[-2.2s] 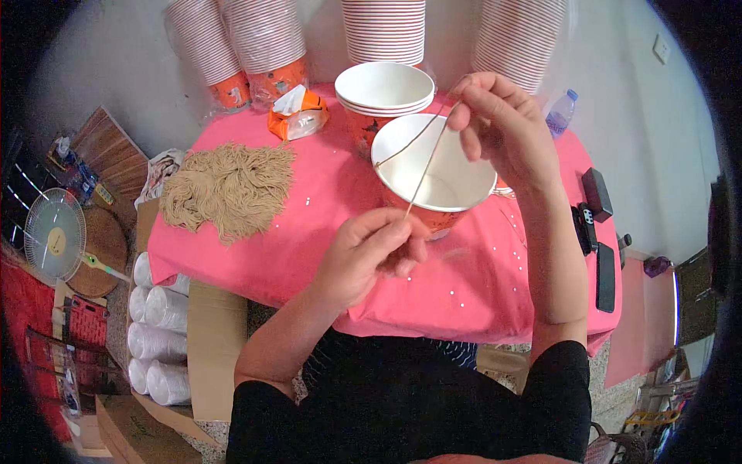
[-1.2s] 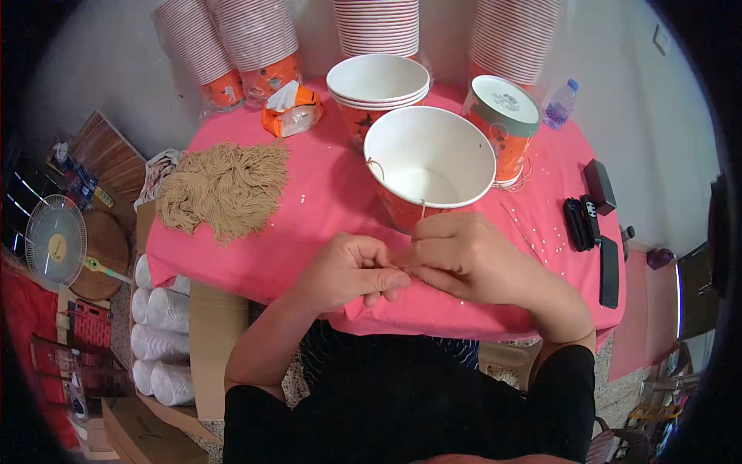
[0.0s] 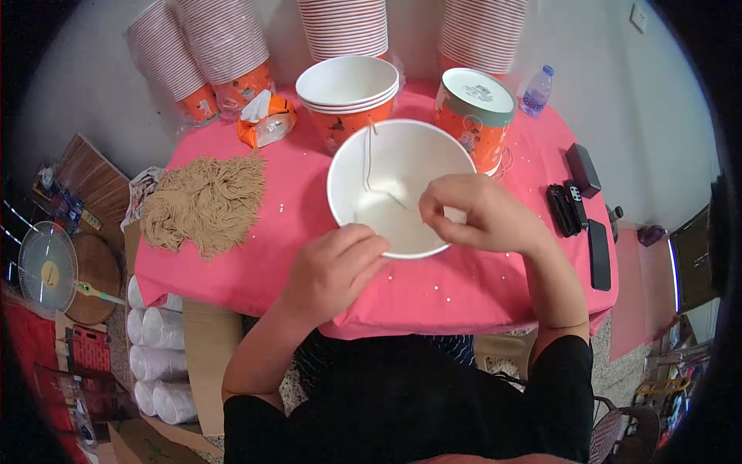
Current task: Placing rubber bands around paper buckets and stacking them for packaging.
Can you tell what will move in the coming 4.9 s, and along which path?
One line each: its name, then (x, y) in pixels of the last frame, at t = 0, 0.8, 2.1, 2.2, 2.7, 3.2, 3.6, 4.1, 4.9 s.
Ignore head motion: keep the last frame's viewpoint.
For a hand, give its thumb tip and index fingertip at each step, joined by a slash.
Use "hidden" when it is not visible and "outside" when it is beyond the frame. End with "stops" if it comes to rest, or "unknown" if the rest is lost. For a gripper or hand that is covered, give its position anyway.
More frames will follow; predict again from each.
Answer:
orange paper bucket: (401, 189) (428, 199) (422, 204) (420, 201) (410, 162) (410, 173) (399, 180) stops
piece of brown twine: (371, 186) (426, 194) (405, 196) (403, 194) (403, 164) (403, 155) (393, 172) (383, 152) (379, 169)
left hand: (385, 264)/(384, 242) (365, 282)/(378, 269) (361, 271)/(374, 256) (364, 262)/(376, 249) (391, 227)/(381, 213) (356, 183)/(356, 181) (362, 143)/(363, 137) (376, 172)/(385, 179) (354, 177)/(360, 175)
right hand: (439, 222)/(434, 217) (440, 277)/(444, 265) (443, 289)/(432, 278) (443, 282)/(425, 272) (430, 221)/(413, 212) (418, 188)/(414, 183) (426, 152)/(406, 144) (394, 133)/(379, 113) (404, 168)/(405, 157)

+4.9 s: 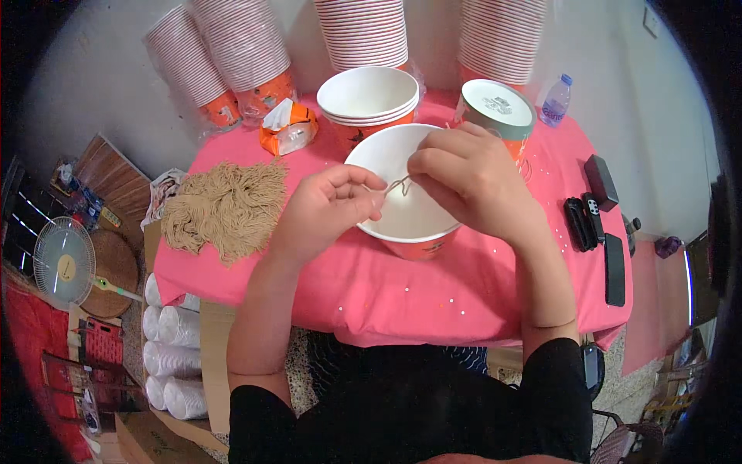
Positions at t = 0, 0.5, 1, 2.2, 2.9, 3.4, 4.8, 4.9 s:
piece of brown twine: (400, 183) (386, 210) (387, 216) (391, 207) (387, 214) (388, 215) (373, 207) (377, 208)
left hand: (375, 190)/(381, 188) (370, 205)/(376, 202) (379, 220)/(377, 211) (359, 203)/(365, 199) (373, 216)/(379, 210) (378, 215)/(376, 212) (360, 206)/(370, 206) (362, 207)/(372, 206)
right hand: (424, 183)/(425, 172) (410, 212)/(403, 198) (400, 213)/(400, 203) (423, 205)/(420, 198) (398, 208)/(398, 200) (393, 212)/(396, 211) (393, 209)/(383, 200) (394, 205)/(387, 197)

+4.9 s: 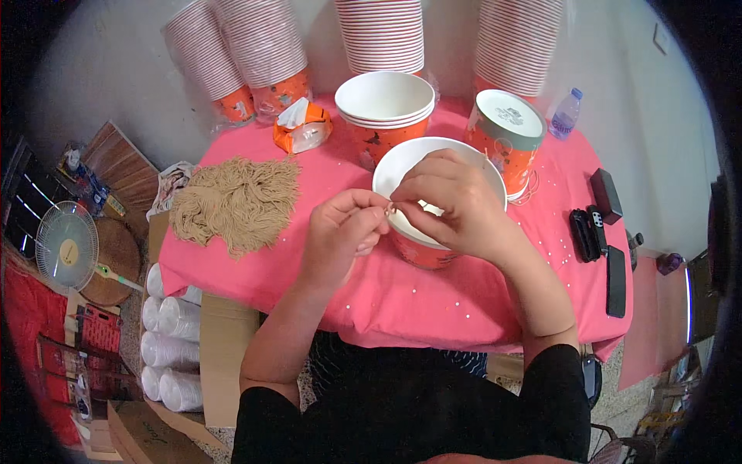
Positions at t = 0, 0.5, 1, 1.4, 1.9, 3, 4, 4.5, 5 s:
orange paper bucket: (435, 203) (435, 203) (435, 203) (435, 203) (435, 203) (443, 212) (525, 140) (506, 121) (501, 142)
piece of brown twine: (391, 209) (402, 204) (410, 201) (414, 198) (414, 195) (453, 173) (512, 182) (530, 186) (530, 186)
left hand: (376, 207)/(385, 206) (387, 208)/(388, 202) (383, 213)/(385, 208) (399, 205)/(399, 195) (386, 221)/(389, 210) (391, 243)/(398, 222) (381, 199)/(389, 185) (391, 226)/(397, 223) (395, 233)/(401, 229)
right hand: (408, 206)/(401, 198) (417, 205)/(419, 199) (436, 196)/(438, 191) (434, 193)/(427, 181) (444, 177)/(440, 175) (502, 113)/(499, 112) (587, 111)/(581, 110) (543, 86)/(552, 112) (533, 105)/(537, 138)

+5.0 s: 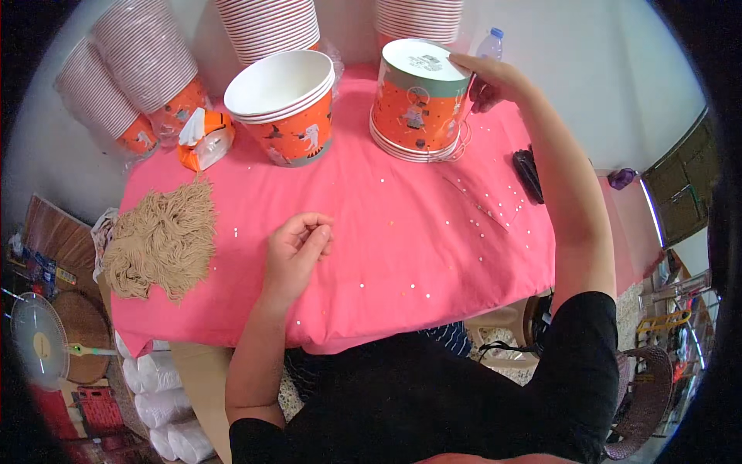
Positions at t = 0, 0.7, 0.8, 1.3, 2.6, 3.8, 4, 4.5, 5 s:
orange paper bucket: (283, 100) (283, 100) (283, 100) (283, 100) (261, 93) (324, 164) stops
short stack of orange paper buckets: (290, 123) (290, 123) (290, 123) (290, 123) (259, 123) (208, 124) stops
piece of brown twine: hidden hidden hidden hidden hidden hidden (232, 211) (259, 165) (288, 198)
left hand: (324, 228)/(330, 221) (337, 247)/(336, 241) (310, 246)/(305, 243) (201, 227)/(201, 225) (302, 153)/(299, 148) (270, 186)/(265, 173) (276, 180)/(272, 167) (261, 177)/(261, 171) (284, 207)/(278, 205)
right hand: (451, 52)/(461, 85) (464, 48)/(452, 44) (401, 89)/(395, 74) (310, 136)/(289, 100) (295, 97)/(296, 85) (393, 195)/(381, 165) (370, 227)/(354, 181) (321, 225)/(301, 191) (320, 191)/(307, 180)

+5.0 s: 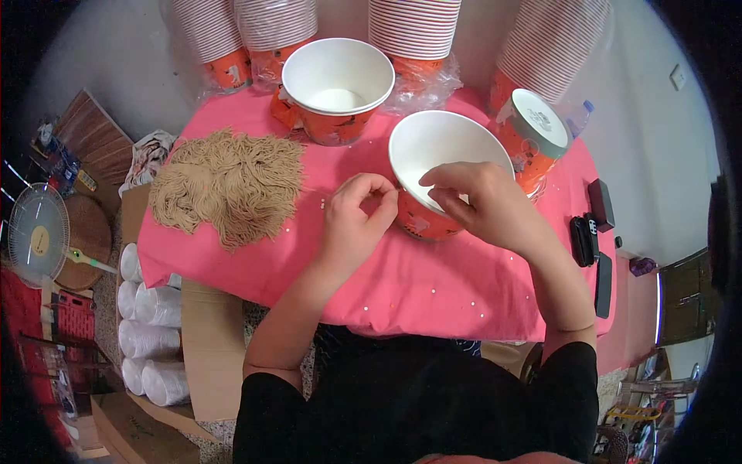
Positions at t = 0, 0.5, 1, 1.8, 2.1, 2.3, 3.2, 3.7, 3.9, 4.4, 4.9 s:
piece of brown twine: (398, 190) (406, 187) (416, 179) (453, 183) (429, 200) (440, 197) (416, 191) (431, 176) (435, 193) (422, 195) (415, 192)
left hand: (391, 196)/(385, 193) (394, 196)/(389, 192) (389, 199)/(382, 182) (334, 201)/(354, 188) (353, 193)/(366, 177) (373, 172)/(375, 161) (415, 182)/(418, 185) (409, 183)/(415, 185) (405, 186)/(411, 182) (410, 197)/(414, 187) (408, 197)/(405, 189)
right hand: (439, 196)/(430, 183) (418, 189)/(408, 180) (442, 177)/(441, 170) (617, 172)/(620, 174) (593, 179)/(589, 171) (490, 196)/(481, 173) (451, 162)/(448, 149) (453, 182)/(456, 170) (462, 188)/(464, 174) (428, 188)/(434, 175) (424, 190)/(427, 180)

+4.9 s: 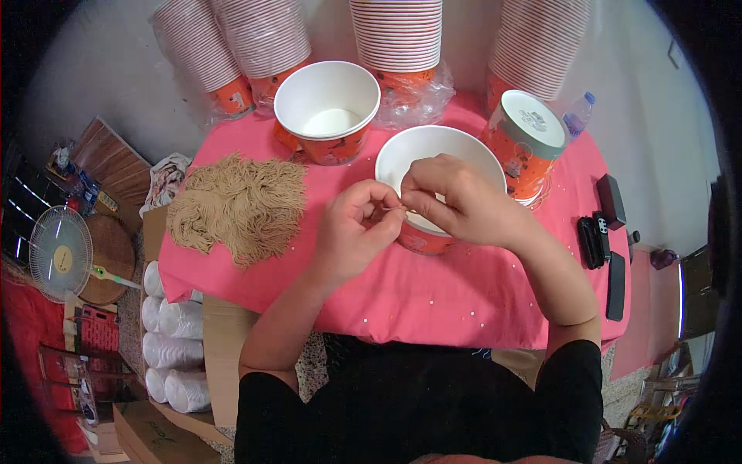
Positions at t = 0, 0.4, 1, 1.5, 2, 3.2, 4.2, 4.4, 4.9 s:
piece of brown twine: (403, 209) (401, 207) (399, 206) (403, 200) (413, 197) (431, 153) (479, 170) (466, 165) (467, 180)
left hand: (399, 213)/(395, 206) (392, 203)/(387, 197) (385, 200)/(389, 202) (388, 205)/(389, 200) (390, 203)/(390, 197) (389, 227)/(394, 207) (451, 174)/(462, 157) (449, 203)/(465, 222) (402, 238)/(404, 242)
right hand: (408, 207)/(413, 197) (408, 206)/(418, 206) (410, 210)/(411, 204) (415, 205)/(417, 203) (440, 197)/(440, 195) (469, 109)/(473, 94) (452, 115)/(439, 100) (485, 90)/(474, 78) (492, 152)/(487, 129)

